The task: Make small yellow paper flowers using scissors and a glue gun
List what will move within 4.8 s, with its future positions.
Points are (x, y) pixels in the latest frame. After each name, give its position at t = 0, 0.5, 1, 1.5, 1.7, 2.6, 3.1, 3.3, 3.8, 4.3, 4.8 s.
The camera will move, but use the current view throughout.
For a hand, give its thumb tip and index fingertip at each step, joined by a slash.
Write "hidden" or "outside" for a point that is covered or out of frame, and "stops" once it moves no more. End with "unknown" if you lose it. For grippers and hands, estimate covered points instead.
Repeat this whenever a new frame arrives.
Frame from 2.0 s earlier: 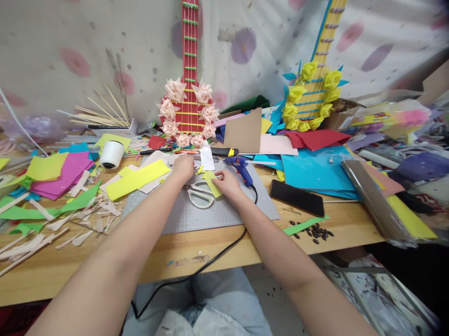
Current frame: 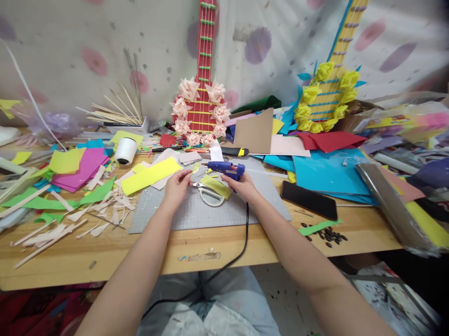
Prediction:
blue glue gun: (229, 169) (226, 173) (219, 176) (217, 177) (218, 177) (219, 175) (220, 175) (219, 176) (220, 174) (222, 174) (219, 176)
right hand: (220, 176)/(221, 177) (219, 180)/(219, 178) (214, 183)/(215, 181) (213, 184)/(213, 182) (213, 183)/(213, 180) (214, 182)/(214, 178) (216, 181)/(216, 177) (214, 183)/(214, 178) (216, 181)/(217, 179) (217, 180)/(217, 177) (214, 183)/(215, 180)

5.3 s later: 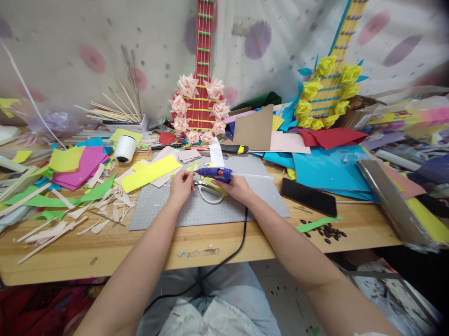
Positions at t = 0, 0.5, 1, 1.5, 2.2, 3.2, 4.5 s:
small yellow paper rectangle: (214, 185) (214, 185) (214, 185) (214, 185) (216, 179) (211, 180) (210, 175)
blue glue gun: (217, 174) (218, 174) (245, 157) (248, 160) stops
right hand: (213, 181)/(214, 178) (213, 181)/(215, 178) (237, 163)/(240, 163) (247, 173)/(258, 169) (210, 175)/(214, 173) (206, 172)/(210, 175) (201, 171)/(208, 172)

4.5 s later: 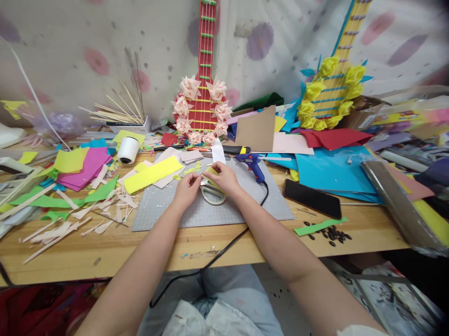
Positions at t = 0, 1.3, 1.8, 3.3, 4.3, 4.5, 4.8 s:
small yellow paper rectangle: (213, 176) (212, 179) (200, 165) (208, 155) (208, 149) (213, 154) (213, 158)
thin stick with yellow paper tip: (201, 174) (201, 174) (187, 168) (191, 169) (199, 167) (199, 169) (200, 171)
left hand: (201, 177)/(202, 179) (201, 178)/(203, 180) (188, 169)/(189, 171) (189, 169)/(187, 173) (201, 169)/(202, 164) (202, 170)/(202, 167) (202, 170)/(201, 170)
right hand: (203, 172)/(210, 173) (205, 169)/(211, 167) (211, 163)/(213, 170) (215, 163)/(217, 166) (202, 168)/(204, 168) (208, 164)/(208, 163) (209, 164)/(208, 163)

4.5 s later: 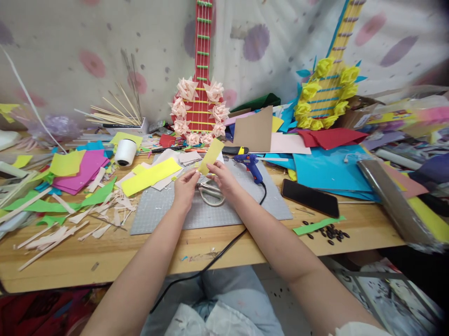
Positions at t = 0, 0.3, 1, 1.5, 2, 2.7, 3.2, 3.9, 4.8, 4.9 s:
small yellow paper rectangle: (211, 156) (211, 160) (212, 162) (212, 162) (211, 159) (210, 157) (202, 153) (206, 159) stops
left hand: (201, 171)/(201, 169) (201, 172)/(199, 171) (201, 171)/(198, 172) (199, 171)/(198, 169) (199, 161)/(198, 162) (199, 161)/(195, 164) (195, 162)/(189, 165) (197, 163)/(192, 167) stops
right hand: (206, 165)/(207, 164) (208, 166)/(206, 164) (204, 170)/(205, 167) (204, 170)/(205, 167) (206, 161)/(207, 159) (204, 159)/(205, 159) (191, 171)/(200, 159) (195, 168)/(202, 159) stops

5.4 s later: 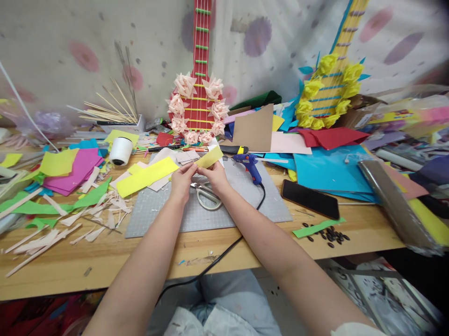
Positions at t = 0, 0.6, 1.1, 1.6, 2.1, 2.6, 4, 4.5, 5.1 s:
small yellow paper rectangle: (210, 158) (209, 159) (209, 160) (206, 159) (197, 157) (170, 146) (152, 152) (158, 152) (162, 151)
white-handled scissors: (203, 191) (203, 191) (203, 191) (203, 191) (203, 191) (201, 190) (176, 173) (179, 175) (185, 175)
left hand: (199, 164)/(197, 163) (198, 164)/(196, 165) (196, 163)/(195, 165) (196, 164)/(193, 165) (188, 162)/(186, 164) (165, 160)/(165, 161) (162, 165)/(168, 166) (166, 165)/(174, 167) (171, 165)/(175, 165)
right hand: (196, 168)/(203, 161) (196, 168)/(201, 162) (199, 163)/(202, 161) (194, 170)/(199, 163) (203, 167)/(208, 161) (210, 195)/(213, 186) (171, 187)/(186, 182) (172, 188)/(188, 183) (181, 185)/(191, 183)

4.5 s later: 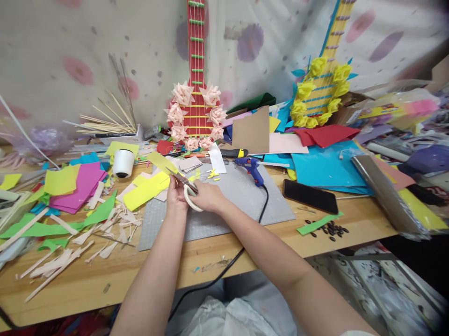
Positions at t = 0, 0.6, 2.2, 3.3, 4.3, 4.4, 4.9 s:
small yellow paper rectangle: (161, 162) (166, 161) (193, 160) (190, 160) (197, 166) (199, 165) (204, 165)
white-handled scissors: (186, 185) (191, 184) (213, 187) (207, 182) (219, 181) stops
left hand: (170, 174)/(179, 176) (175, 174)/(179, 175) (187, 173)/(186, 174) (192, 174)/(190, 175) (194, 174)/(191, 177) stops
right hand: (180, 197)/(193, 190) (187, 193)/(196, 189) (207, 194)/(219, 197) (194, 185)/(202, 190) (213, 187)/(221, 190) (215, 188)/(222, 192) (216, 190)/(223, 192)

